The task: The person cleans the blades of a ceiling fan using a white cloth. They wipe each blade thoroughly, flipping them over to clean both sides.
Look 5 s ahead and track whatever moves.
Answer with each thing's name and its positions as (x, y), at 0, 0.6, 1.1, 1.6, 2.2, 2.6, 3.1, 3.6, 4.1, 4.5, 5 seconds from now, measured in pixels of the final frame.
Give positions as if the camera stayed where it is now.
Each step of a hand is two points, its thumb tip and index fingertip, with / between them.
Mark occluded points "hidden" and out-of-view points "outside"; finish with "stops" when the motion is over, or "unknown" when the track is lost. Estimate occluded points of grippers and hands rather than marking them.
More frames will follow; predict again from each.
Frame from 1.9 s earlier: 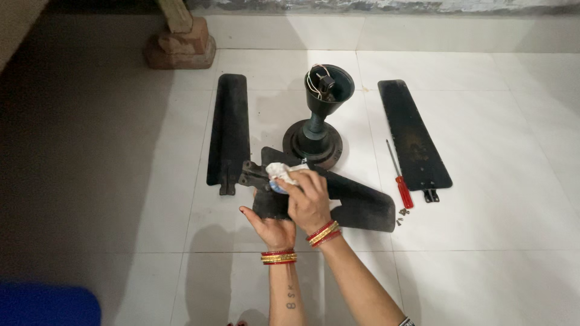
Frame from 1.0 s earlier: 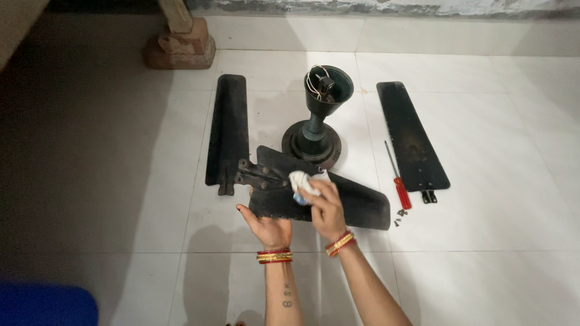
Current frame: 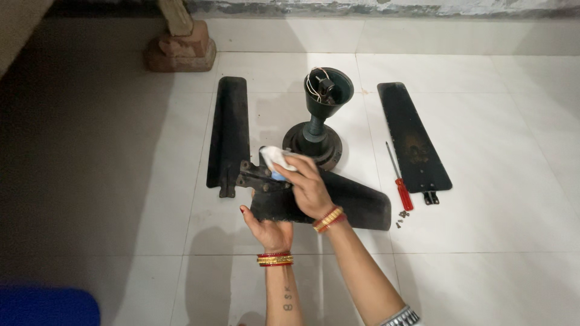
white cloth with blue patch: (276, 162) (306, 192) (285, 199) (261, 170) (274, 173) (290, 150) (274, 185) (289, 170) (276, 159) (299, 186) (297, 186)
right hand: (300, 182)/(275, 166) (320, 207)/(301, 196) (299, 208)/(279, 207) (285, 183)/(263, 174) (280, 195)/(268, 185) (310, 169)/(291, 155) (271, 194)/(265, 183) (286, 177)/(284, 164) (285, 164)/(274, 148) (311, 196)/(301, 180) (306, 198)/(299, 183)

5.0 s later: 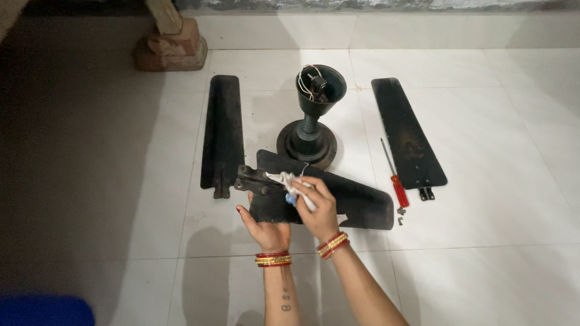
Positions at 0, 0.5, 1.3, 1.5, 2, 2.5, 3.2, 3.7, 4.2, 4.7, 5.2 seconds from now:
white cloth with blue patch: (292, 186) (258, 152) (265, 202) (274, 202) (283, 173) (329, 184) (333, 182) (266, 205) (316, 180) (301, 169) (278, 198)
left hand: (236, 207)/(257, 182) (239, 204)/(261, 178) (235, 209)/(259, 185) (232, 212)/(272, 185) (235, 211)/(257, 182) (238, 209)/(253, 185) (238, 208)/(254, 182) (241, 210)/(259, 189) (243, 204)/(260, 179) (244, 205)/(257, 184) (245, 201)/(261, 181)
right hand: (301, 197)/(294, 182) (274, 157)/(260, 144) (279, 217)/(261, 212) (288, 214)/(270, 210) (296, 186)/(283, 169) (338, 196)/(331, 177) (340, 196)/(334, 176) (278, 218)/(260, 216) (326, 190)/(316, 175) (310, 179)/(300, 163) (288, 217)/(272, 211)

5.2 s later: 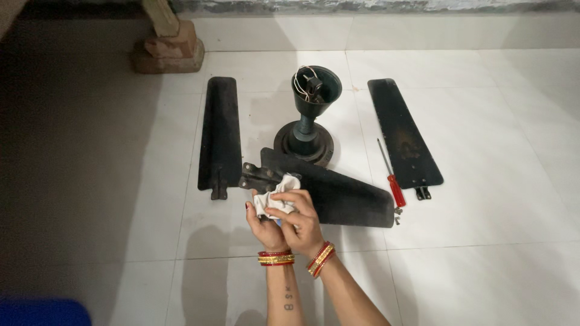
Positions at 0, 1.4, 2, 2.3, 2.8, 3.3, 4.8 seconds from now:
black ceiling fan blade: (318, 192) (314, 192) (314, 188) (312, 188) (310, 181) stops
white cloth with blue patch: (275, 198) (322, 179) (345, 186) (343, 184) (313, 175) (355, 187) (353, 185)
left hand: (243, 202)/(259, 182) (283, 198)/(252, 182) (279, 192)/(266, 181) (288, 194)/(279, 189) (302, 193)/(292, 183) (301, 194)/(287, 184) (299, 194)/(280, 184)
right hand: (287, 218)/(269, 212) (329, 196)/(322, 176) (346, 200)/(340, 182) (343, 200)/(339, 182) (314, 197)/(307, 178) (348, 201)/(350, 184) (349, 199)/(348, 183)

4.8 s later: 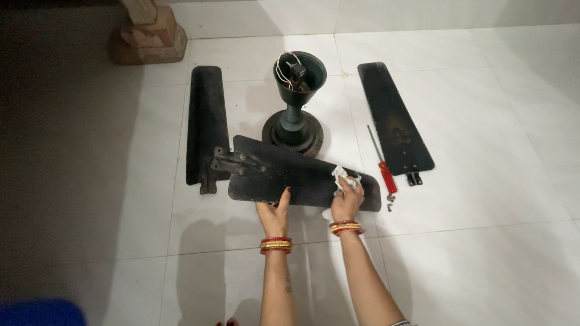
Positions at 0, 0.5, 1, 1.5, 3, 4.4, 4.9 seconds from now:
black ceiling fan blade: (298, 178) (298, 182) (302, 183) (303, 185) (263, 190) (264, 184) (264, 186)
white cloth with blue patch: (344, 178) (317, 173) (286, 169) (347, 179) (293, 183) (335, 189) (346, 187)
left hand: (288, 190)/(269, 180) (286, 194)/(270, 183) (289, 195)/(272, 184) (293, 199)/(276, 190) (291, 210)/(276, 199) stops
right hand: (340, 192)/(339, 177) (321, 191)/(309, 171) (294, 196)/(282, 173) (346, 189)/(344, 173) (300, 203)/(287, 184) (328, 201)/(330, 184) (340, 202)/(342, 183)

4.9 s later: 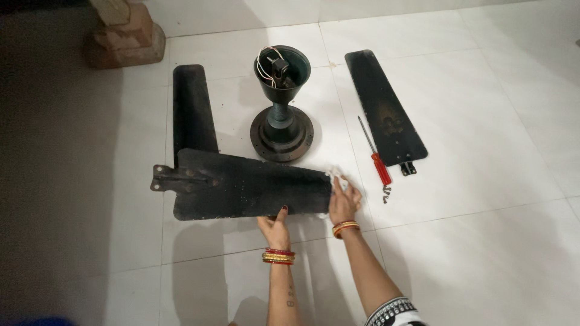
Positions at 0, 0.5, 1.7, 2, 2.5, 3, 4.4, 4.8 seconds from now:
black ceiling fan blade: (256, 187) (255, 186) (261, 188) (260, 191) (265, 191) (264, 189) (267, 190) (269, 188)
white cloth with blue patch: (339, 182) (292, 181) (339, 182) (284, 180) (338, 175) (288, 184) (324, 179) (334, 183)
left hand: (285, 209)/(270, 199) (286, 207)/(272, 197) (289, 208)/(275, 201) (288, 209)/(273, 202) (292, 210)/(279, 205) (291, 207)/(278, 200) (295, 208)/(282, 201) (299, 208)/(282, 199)
right hand: (334, 198)/(334, 179) (296, 208)/(288, 186) (338, 199)/(338, 180) (294, 202)/(281, 185) (339, 189)/(336, 173) (297, 205)/(284, 190) (321, 192)/(320, 175) (328, 195)/(329, 178)

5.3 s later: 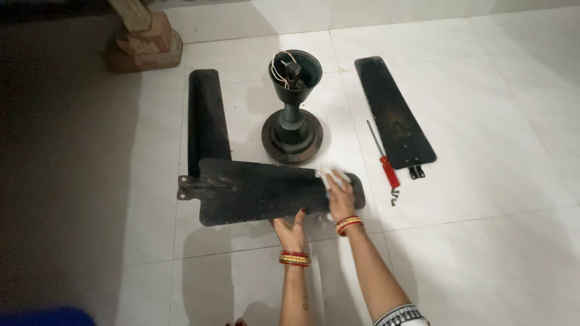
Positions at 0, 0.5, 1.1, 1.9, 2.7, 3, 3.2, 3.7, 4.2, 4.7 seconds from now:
white cloth with blue patch: (332, 179) (324, 179) (361, 177) (316, 175) (296, 180) (315, 181) (349, 181) (296, 180) (348, 184) (305, 177)
right hand: (332, 191)/(326, 173) (317, 193)/(313, 176) (353, 195)/(353, 177) (311, 191)/(311, 176) (307, 203)/(295, 186) (326, 194)/(309, 179) (353, 198)/(346, 179) (309, 199)/(296, 179) (352, 203)/(349, 182) (318, 196)/(304, 176)

